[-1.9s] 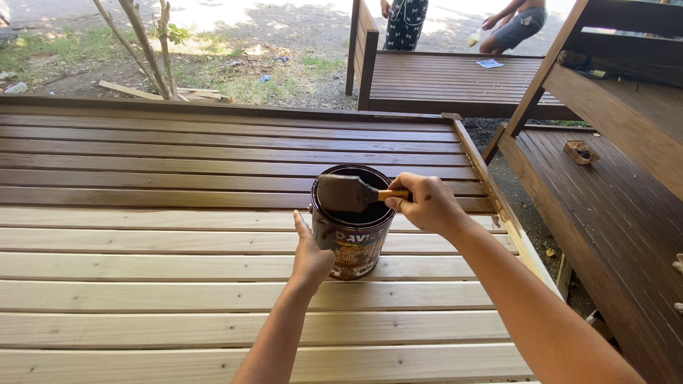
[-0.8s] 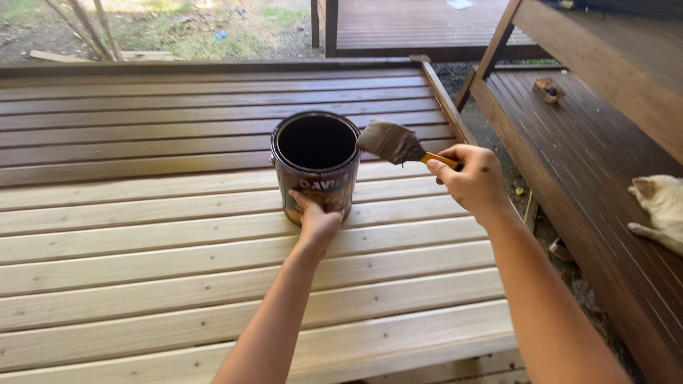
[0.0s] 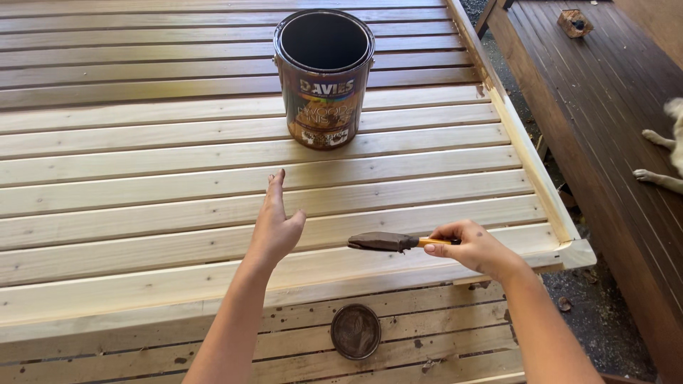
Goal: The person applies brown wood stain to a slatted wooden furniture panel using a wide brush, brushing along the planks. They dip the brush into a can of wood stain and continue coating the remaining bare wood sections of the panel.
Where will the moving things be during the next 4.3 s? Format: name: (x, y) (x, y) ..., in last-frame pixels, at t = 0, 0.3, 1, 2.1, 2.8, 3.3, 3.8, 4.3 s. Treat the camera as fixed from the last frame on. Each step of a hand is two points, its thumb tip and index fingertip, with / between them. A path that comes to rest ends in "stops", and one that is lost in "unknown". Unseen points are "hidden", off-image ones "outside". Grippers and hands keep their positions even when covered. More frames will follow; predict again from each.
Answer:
wide paintbrush with yellow and black handle: (410, 242) (405, 249) (356, 248) (491, 226) (223, 252) (278, 249) (363, 243) (243, 243)
left hand: (299, 211)/(278, 170) (301, 231)/(281, 191) (312, 233)/(297, 197) (329, 244)/(303, 222) (165, 255)/(143, 235) (181, 250)/(162, 231) (193, 238)/(179, 218) (166, 254)/(149, 235)
right hand: (424, 250)/(428, 251) (422, 250)/(430, 259) (371, 235)/(372, 239) (497, 210)/(501, 219) (225, 238)/(234, 249) (281, 232)/(289, 242) (365, 230)/(369, 236) (243, 241)/(249, 242)

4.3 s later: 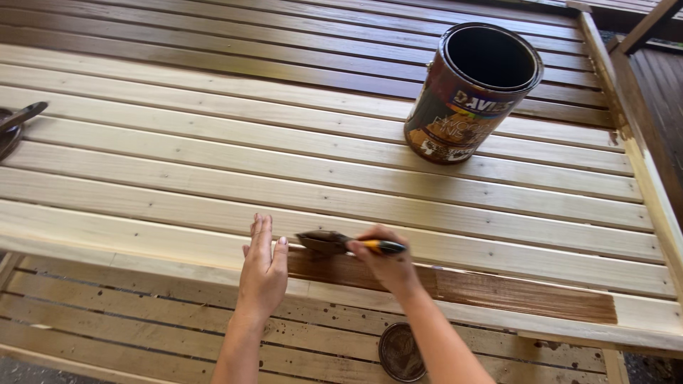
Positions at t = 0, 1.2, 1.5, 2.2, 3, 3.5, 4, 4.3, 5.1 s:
wide paintbrush with yellow and black handle: (348, 245) (479, 272) (553, 289) (438, 272) (455, 275) (639, 297) (398, 249) (566, 281) (583, 303)
left hand: (282, 238)/(266, 214) (326, 234)/(310, 209) (341, 239)/(326, 214) (361, 253)/(341, 226) (417, 262)/(389, 234) (417, 268)/(390, 241) (394, 265)/(362, 239) (432, 262)/(404, 236) (492, 271)/(465, 238)
right hand: (350, 244)/(354, 246) (485, 275)/(485, 275) (566, 284)/(569, 292) (441, 261)/(442, 273) (457, 272)/(460, 274) (646, 290)/(639, 293) (396, 240)/(401, 250) (577, 275)/(573, 278) (576, 306)/(574, 304)

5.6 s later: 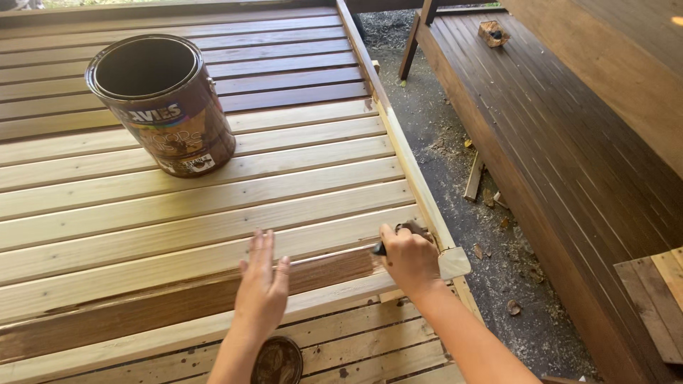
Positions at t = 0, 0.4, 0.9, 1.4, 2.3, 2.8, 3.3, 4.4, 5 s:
wide paintbrush with yellow and black handle: (403, 235) (403, 230) (431, 234) (356, 242) (458, 230) (230, 270) (455, 219) (318, 238) (356, 238)
left hand: (286, 257)/(269, 231) (294, 261)/(280, 234) (282, 265)/(266, 238) (262, 252)/(245, 228) (287, 261)/(271, 237) (210, 275)/(186, 251) (234, 268)/(214, 249) (87, 298)/(78, 278) (65, 297)/(59, 277)
right hand: (383, 251)/(390, 239) (393, 235)/(396, 234) (421, 228)/(421, 229) (349, 231)/(356, 241) (456, 225)/(457, 226) (224, 265)/(236, 270) (458, 207)/(459, 210) (321, 235)/(323, 232) (365, 236)/(365, 231)

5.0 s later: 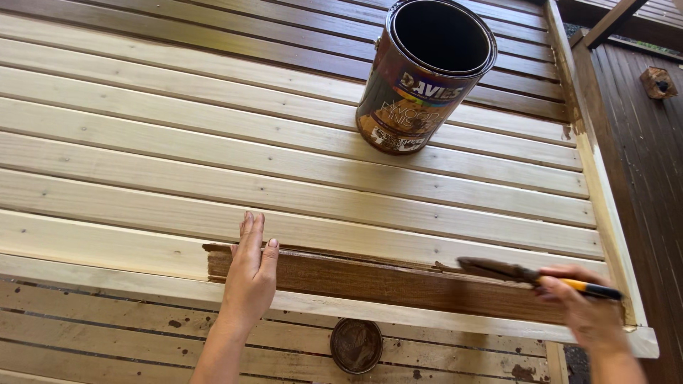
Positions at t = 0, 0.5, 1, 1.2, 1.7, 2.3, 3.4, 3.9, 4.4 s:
wide paintbrush with yellow and black handle: (535, 278) (374, 258) (287, 224) (412, 247) (560, 282) (380, 203) (540, 271) (327, 226) (591, 288)
left hand: (273, 240)/(259, 214) (264, 230)/(250, 207) (207, 244)/(190, 222) (268, 233)/(251, 208) (376, 232)/(355, 207) (232, 241)/(217, 220) (271, 228)/(256, 205) (276, 232)/(255, 206) (344, 240)/(322, 213)
right hand: (551, 283)/(549, 276) (383, 263)/(382, 257) (287, 221)/(289, 220) (419, 247)/(418, 242) (571, 285)/(569, 281) (382, 197)/(386, 203) (550, 262)/(552, 270) (324, 219)/(335, 228) (598, 278)/(600, 284)

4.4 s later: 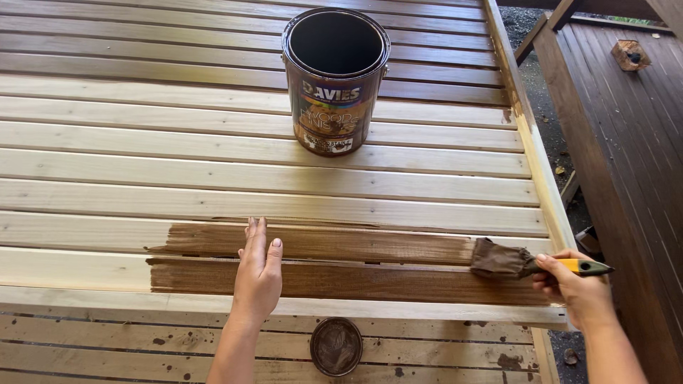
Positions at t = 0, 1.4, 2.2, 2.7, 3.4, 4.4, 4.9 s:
wide paintbrush with yellow and black handle: (535, 263) (341, 273) (355, 261) (302, 225) (297, 204) (280, 219) (476, 234)
left hand: (276, 240)/(260, 218) (232, 244)/(218, 224) (237, 242)/(222, 221) (183, 257)/(170, 236) (180, 254)/(167, 236) (194, 243)/(179, 221) (247, 232)/(233, 212)
right hand: (539, 253)/(543, 259) (344, 288)/(342, 271) (360, 271)/(357, 265) (306, 222)/(309, 224) (318, 212)/(316, 203) (303, 226)/(289, 219) (488, 248)/(492, 245)

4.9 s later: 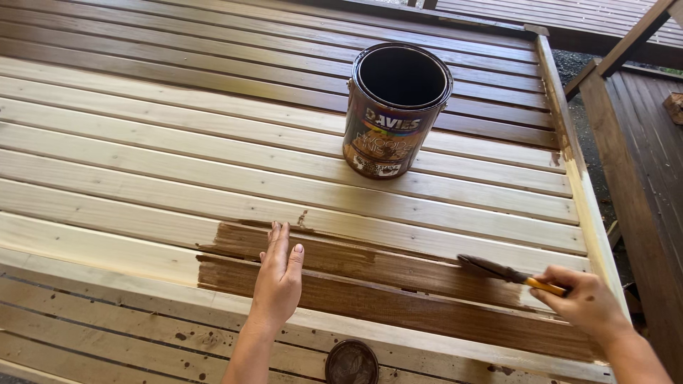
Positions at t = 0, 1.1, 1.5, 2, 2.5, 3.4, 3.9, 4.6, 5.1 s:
wide paintbrush with yellow and black handle: (519, 277) (337, 241) (335, 252) (575, 322) (497, 317) (547, 356) (602, 373) (598, 366) outside
left hand: (298, 245)/(284, 223) (246, 250)/(231, 230) (283, 249)/(267, 225) (362, 260)/(347, 234) (456, 302)/(443, 266) (472, 326)/(461, 288) (465, 322)/(452, 285) (470, 325)/(460, 288) (474, 328)/(462, 291)
right hand: (531, 294)/(535, 291) (342, 252)/(347, 243) (344, 263)/(344, 254) (584, 332)/(596, 333) (507, 343)/(508, 355) (555, 379)/(557, 381) outside (598, 381)/(603, 383) outside

